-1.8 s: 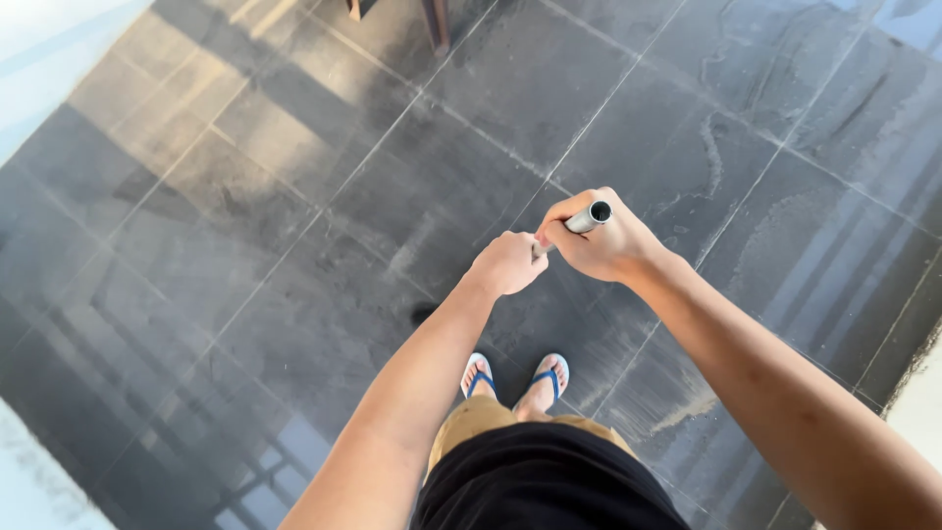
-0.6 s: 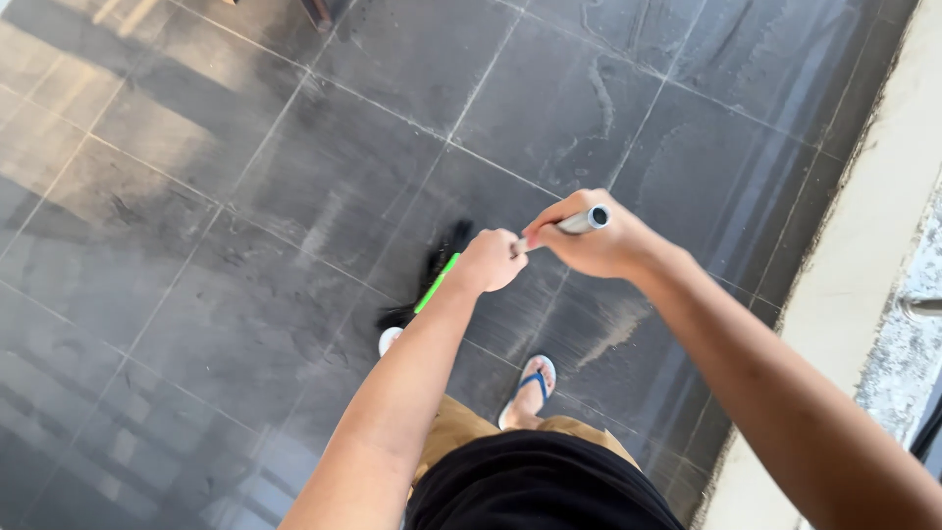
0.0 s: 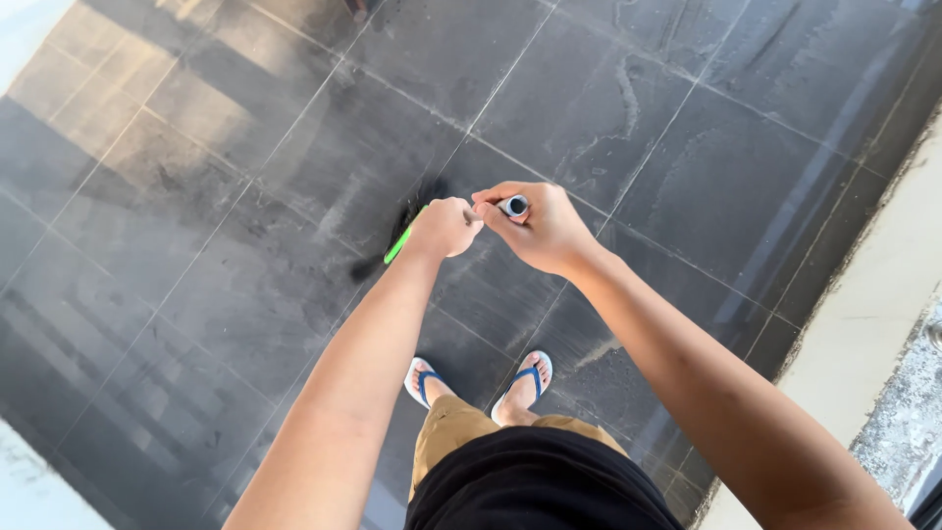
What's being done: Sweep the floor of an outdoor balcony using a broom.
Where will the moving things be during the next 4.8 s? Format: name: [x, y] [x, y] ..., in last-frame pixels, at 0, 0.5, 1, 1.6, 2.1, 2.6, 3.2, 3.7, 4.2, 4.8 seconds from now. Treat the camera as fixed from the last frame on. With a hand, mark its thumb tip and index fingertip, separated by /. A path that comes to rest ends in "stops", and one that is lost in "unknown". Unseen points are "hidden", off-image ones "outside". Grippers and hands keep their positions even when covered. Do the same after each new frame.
broom with gray handle, green head and black bristles: [471, 216] [520, 240] [457, 238] [376, 223] [494, 281] [585, 322] [464, 270] [574, 325] [797, 422] [621, 347]
left hand: [480, 220]/[466, 222] [529, 245]/[526, 237] [472, 243]/[467, 245] [404, 225]/[400, 222] [505, 286]/[496, 291] [583, 319]/[568, 317] [476, 270]/[462, 273] [583, 325]/[557, 321] [770, 404]/[733, 398] [604, 325]/[585, 328]
right hand: [485, 208]/[478, 201] [537, 199]/[539, 228] [435, 187]/[462, 232] [356, 208]/[364, 223] [501, 267]/[499, 288] [621, 312]/[625, 342] [478, 270]/[469, 283] [616, 300]/[631, 342] [881, 412]/[918, 467] [675, 349]/[704, 390]

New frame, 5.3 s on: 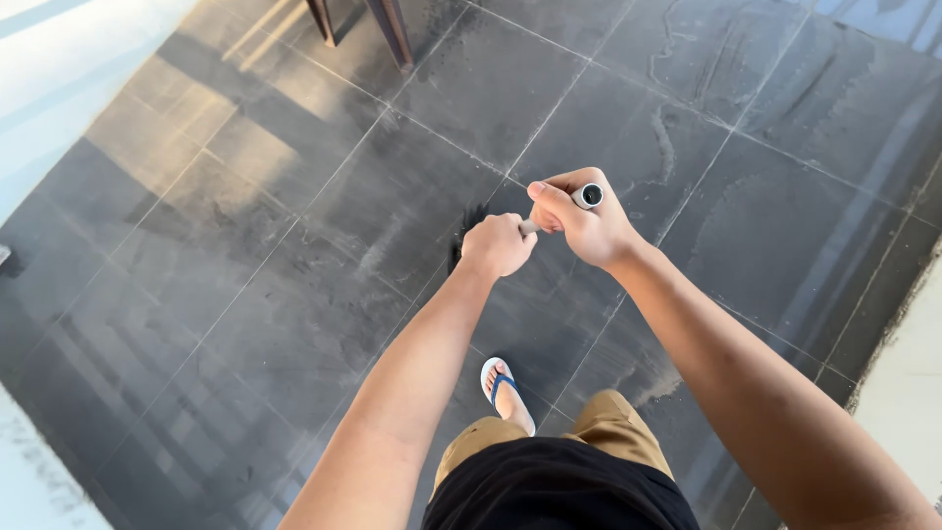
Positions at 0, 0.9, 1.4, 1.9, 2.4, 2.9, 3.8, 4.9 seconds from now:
broom with gray handle, green head and black bristles: [527, 227] [627, 137] [715, 89] [654, 136] [689, 122] [482, 176] [546, 243] [802, 454]
left hand: [533, 233]/[520, 236] [623, 159]/[610, 170] [697, 126]/[675, 134] [644, 161]/[631, 167] [677, 159]/[661, 167] [488, 196]/[475, 199] [548, 263]/[543, 262] [763, 443]/[745, 433]
right hand: [538, 187]/[567, 225] [640, 70]/[671, 101] outside/[780, 43] [682, 86]/[697, 114] [722, 37]/[733, 70] [502, 136]/[499, 160] [573, 205]/[583, 237] [905, 448]/[921, 508]

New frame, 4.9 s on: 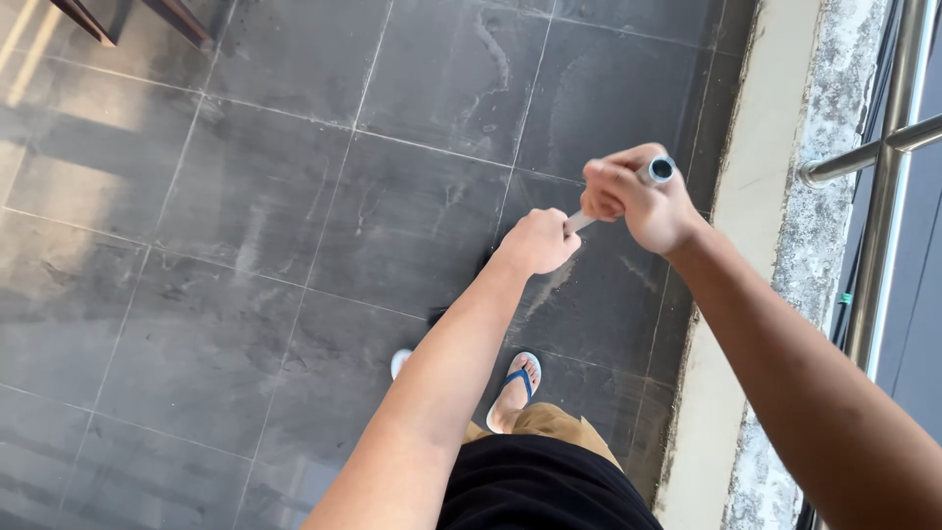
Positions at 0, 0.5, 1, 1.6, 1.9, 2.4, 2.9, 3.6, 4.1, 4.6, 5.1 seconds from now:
broom with gray handle, green head and black bristles: [575, 222] [479, 271] [595, 260] [374, 259] [326, 269] [426, 273] [647, 306] [613, 302] [706, 266] [554, 171] [551, 150]
left hand: [572, 237]/[564, 238] [483, 274]/[478, 273] [597, 268]/[586, 268] [395, 254]/[388, 260] [356, 267]/[355, 262] [444, 278]/[440, 278] [640, 304]/[629, 304] [610, 293]/[593, 294] [683, 261]/[665, 266] [555, 175]/[543, 175] [546, 166]/[539, 171]
right hand: [592, 165]/[619, 208] [495, 242]/[514, 274] [606, 212]/[651, 249] [356, 228]/[381, 258] [297, 251]/[333, 270] [402, 253]/[440, 277] [675, 287]/[723, 308] [671, 307]/[698, 314] [763, 234]/[799, 261] [593, 120]/[594, 157] [568, 91]/[585, 131]

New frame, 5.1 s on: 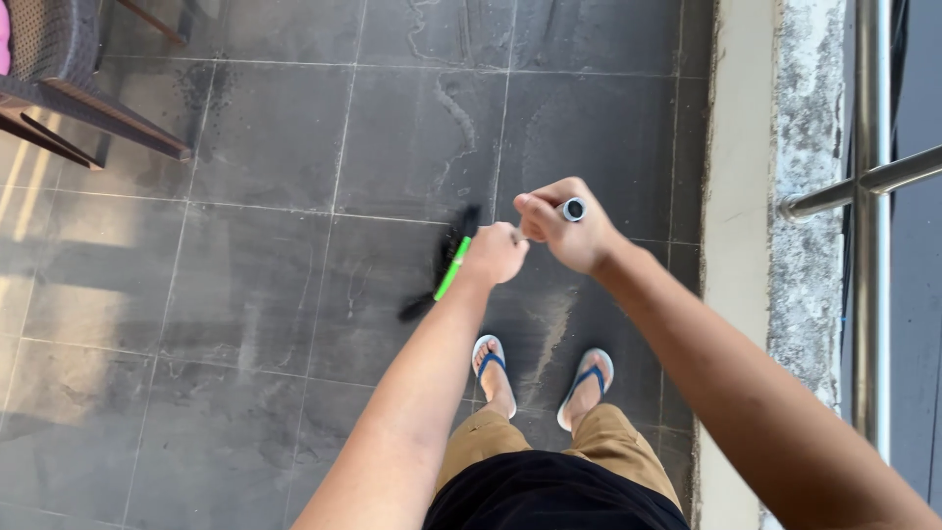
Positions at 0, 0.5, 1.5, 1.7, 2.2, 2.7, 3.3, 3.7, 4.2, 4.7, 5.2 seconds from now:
broom with gray handle, green head and black bristles: [520, 236] [641, 225] [357, 182] [393, 185] [547, 211] [706, 262] [599, 299] [697, 313] [627, 414] [510, 490] [660, 490]
left hand: [521, 240]/[516, 243] [634, 239]/[622, 242] [380, 194]/[374, 207] [414, 196]/[404, 204] [554, 226]/[542, 233] [690, 267]/[671, 269] [586, 302]/[567, 299] [685, 313]/[663, 307] [612, 389]/[593, 378] [513, 454]/[500, 448] [658, 454]/[642, 443]
right hand: [520, 198]/[543, 232] [649, 169]/[687, 208] [327, 146]/[359, 169] [359, 138]/[392, 163] [544, 163]/[584, 196] [746, 216]/[791, 257] [637, 276]/[669, 297] [743, 294]/[785, 322] [680, 433]/[700, 470] [522, 527]/outside [703, 508]/outside

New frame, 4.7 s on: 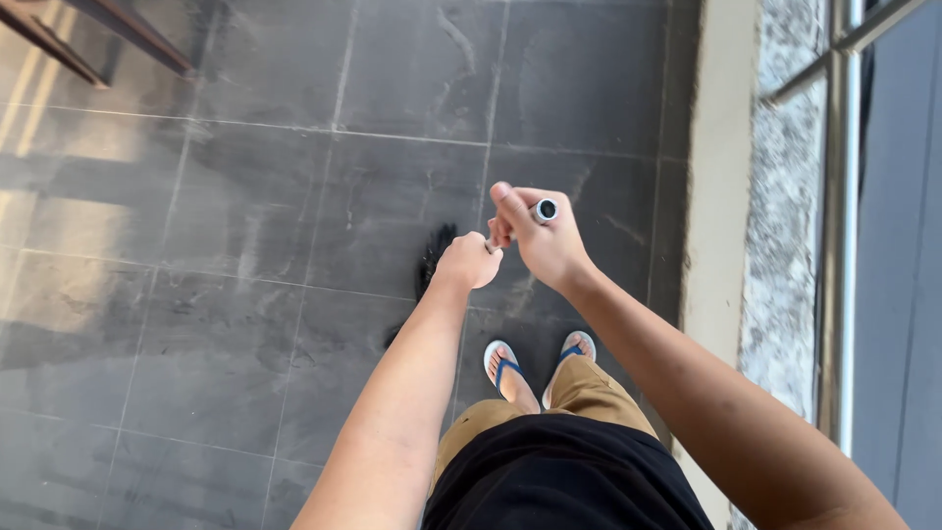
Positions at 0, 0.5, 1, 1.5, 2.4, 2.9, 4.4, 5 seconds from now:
broom with gray handle, green head and black bristles: [492, 243] [627, 218] [620, 205] [701, 214] [689, 218] [630, 185] outside outside
left hand: [497, 251]/[486, 255] [631, 224]/[618, 227] [606, 215]/[589, 224] [684, 225]/[667, 232] [670, 229]/[653, 234] [625, 184]/[609, 191] outside outside
right hand: [494, 190]/[502, 232] [655, 143]/[674, 201] [659, 133]/[687, 185] [734, 148]/[765, 193] [722, 157]/[754, 201] [666, 95]/[702, 152] outside outside

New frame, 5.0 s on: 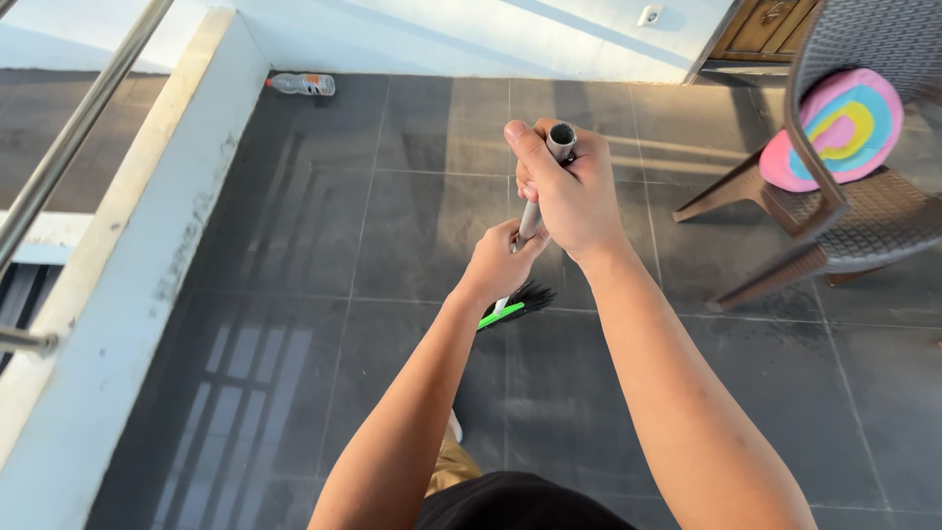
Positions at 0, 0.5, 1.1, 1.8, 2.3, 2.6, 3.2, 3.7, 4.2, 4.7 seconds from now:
broom with gray handle, green head and black bristles: [524, 233] [430, 54] outside outside outside outside outside outside outside outside
left hand: [548, 231]/[535, 245] [463, 74]/[459, 95] outside outside outside outside outside outside outside outside
right hand: [515, 125]/[546, 177] outside outside outside outside outside outside outside outside outside

